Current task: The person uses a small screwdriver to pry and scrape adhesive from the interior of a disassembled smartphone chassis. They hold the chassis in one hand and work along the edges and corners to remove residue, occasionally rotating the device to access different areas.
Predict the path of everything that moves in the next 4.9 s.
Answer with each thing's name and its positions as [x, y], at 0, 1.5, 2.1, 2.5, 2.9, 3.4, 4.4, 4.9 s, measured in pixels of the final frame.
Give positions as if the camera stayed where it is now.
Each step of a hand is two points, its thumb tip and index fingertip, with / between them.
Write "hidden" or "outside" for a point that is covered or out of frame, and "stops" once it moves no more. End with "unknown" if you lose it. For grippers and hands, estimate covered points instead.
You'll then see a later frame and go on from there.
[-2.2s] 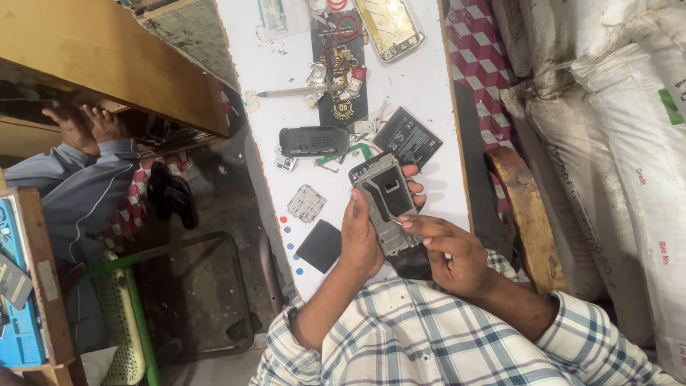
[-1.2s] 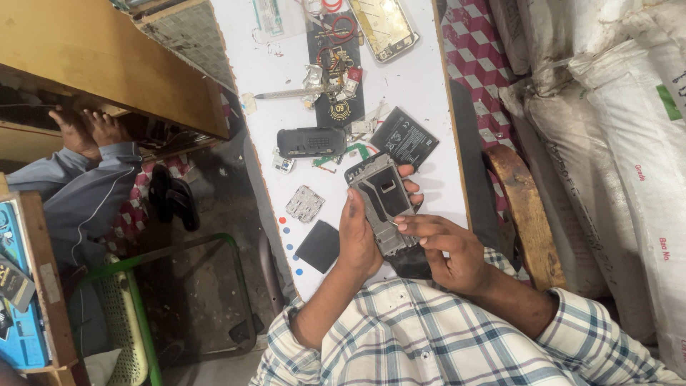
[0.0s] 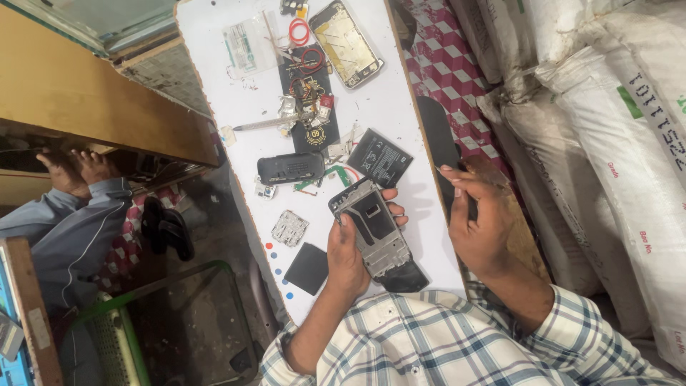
small copper-colored screwdriver: hidden [478, 186] [471, 186] [469, 187] [472, 192] [428, 208] [395, 197] [387, 199]
left hand: [340, 214]/[383, 194] [343, 216]/[383, 195] [342, 216]/[383, 195] [342, 214]/[383, 195] [340, 217]/[381, 195] [323, 212]/[378, 189] [350, 211]/[373, 184] [347, 209]/[369, 181]
right hand: [459, 187]/[459, 181] [480, 182]/[488, 169] [473, 181]/[481, 167] [471, 186]/[478, 172] [469, 191]/[490, 165] [419, 219]/[449, 164] [387, 204]/[407, 175] [379, 205]/[397, 173]

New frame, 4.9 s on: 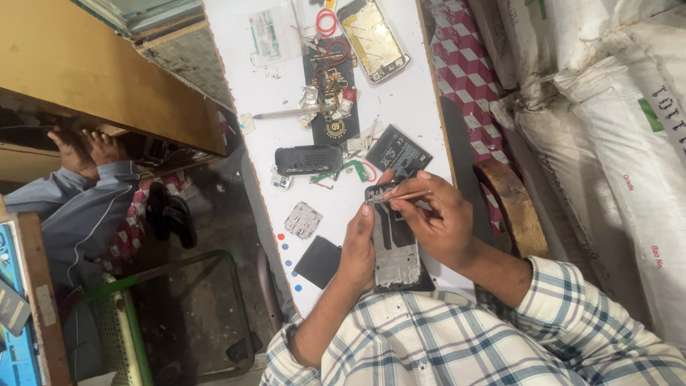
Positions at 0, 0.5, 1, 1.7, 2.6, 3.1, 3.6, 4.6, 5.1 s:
small copper-colored screwdriver: [407, 196] [404, 199] [402, 200] [395, 208] [393, 225] [388, 217] [413, 219] [411, 216] [410, 214]
left hand: [365, 204]/[386, 177] [367, 204]/[388, 176] [363, 203]/[386, 176] [358, 199]/[381, 170] [350, 203]/[378, 177] [345, 198]/[376, 175] [347, 212]/[382, 180] [372, 215]/[397, 182] [370, 212]/[395, 182]
right hand: [398, 202]/[422, 171] [396, 203]/[415, 174] [395, 207]/[407, 175] [390, 218]/[393, 187] [387, 235]/[387, 197] [383, 231]/[378, 196] [404, 230]/[419, 198] [410, 219]/[414, 200] [407, 217]/[416, 195]

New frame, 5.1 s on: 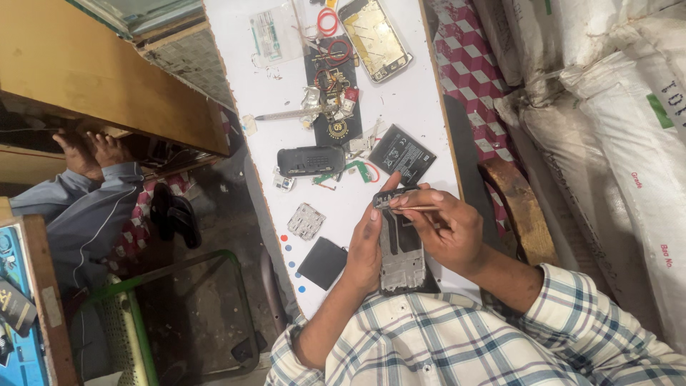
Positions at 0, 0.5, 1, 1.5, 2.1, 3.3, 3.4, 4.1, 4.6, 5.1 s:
small copper-colored screwdriver: [413, 208] [408, 207] [420, 199] [419, 202] [419, 205] [421, 201] [419, 203] [423, 203] [426, 200] [421, 204]
right hand: [410, 212]/[419, 188] [403, 213]/[420, 178] [411, 209]/[436, 170] [409, 211]/[437, 178] [409, 213]/[437, 182] [410, 211]/[439, 175] [408, 211]/[436, 177] [408, 216]/[433, 174] [409, 212]/[443, 175] [407, 213]/[440, 180]

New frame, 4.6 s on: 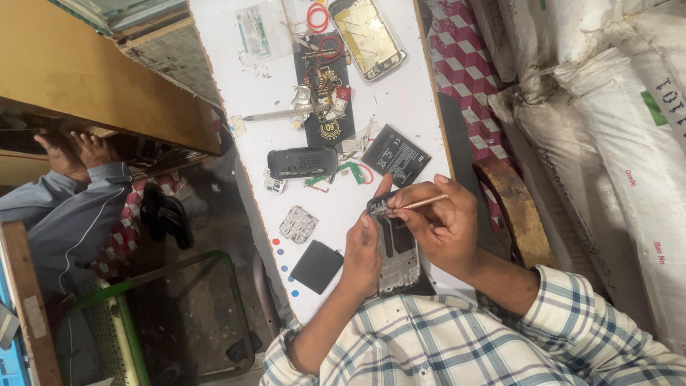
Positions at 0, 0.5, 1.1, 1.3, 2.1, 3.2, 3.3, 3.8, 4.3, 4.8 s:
small copper-colored screwdriver: [420, 203] [415, 207] [407, 207] [406, 209] [402, 209] [415, 205] [413, 207] [407, 206] [405, 206] [416, 208]
right hand: [403, 214]/[437, 177] [401, 215]/[434, 183] [395, 218]/[423, 182] [394, 217]/[421, 183] [393, 220]/[409, 181] [401, 217]/[437, 181] [399, 216]/[434, 181] [395, 217]/[422, 180] [394, 218]/[412, 176] [403, 218]/[430, 181]

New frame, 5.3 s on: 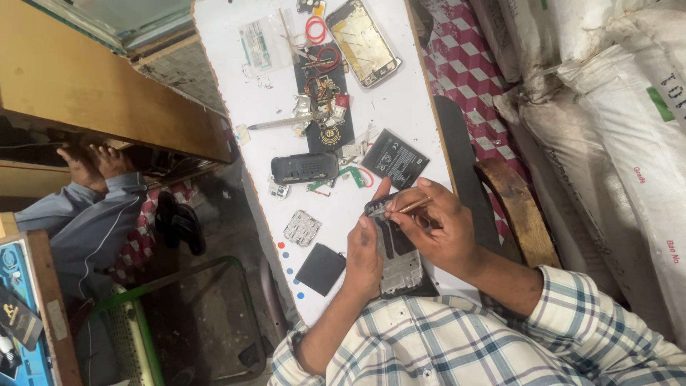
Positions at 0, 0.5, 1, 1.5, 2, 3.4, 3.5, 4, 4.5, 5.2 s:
right hand: [399, 216]/[420, 178] [392, 217]/[404, 175] [393, 218]/[398, 178] [392, 219]/[394, 177] [394, 220]/[395, 180] [394, 220]/[408, 181] [395, 220]/[406, 180] [402, 219]/[416, 173] [403, 220]/[425, 183] [402, 223]/[421, 181]

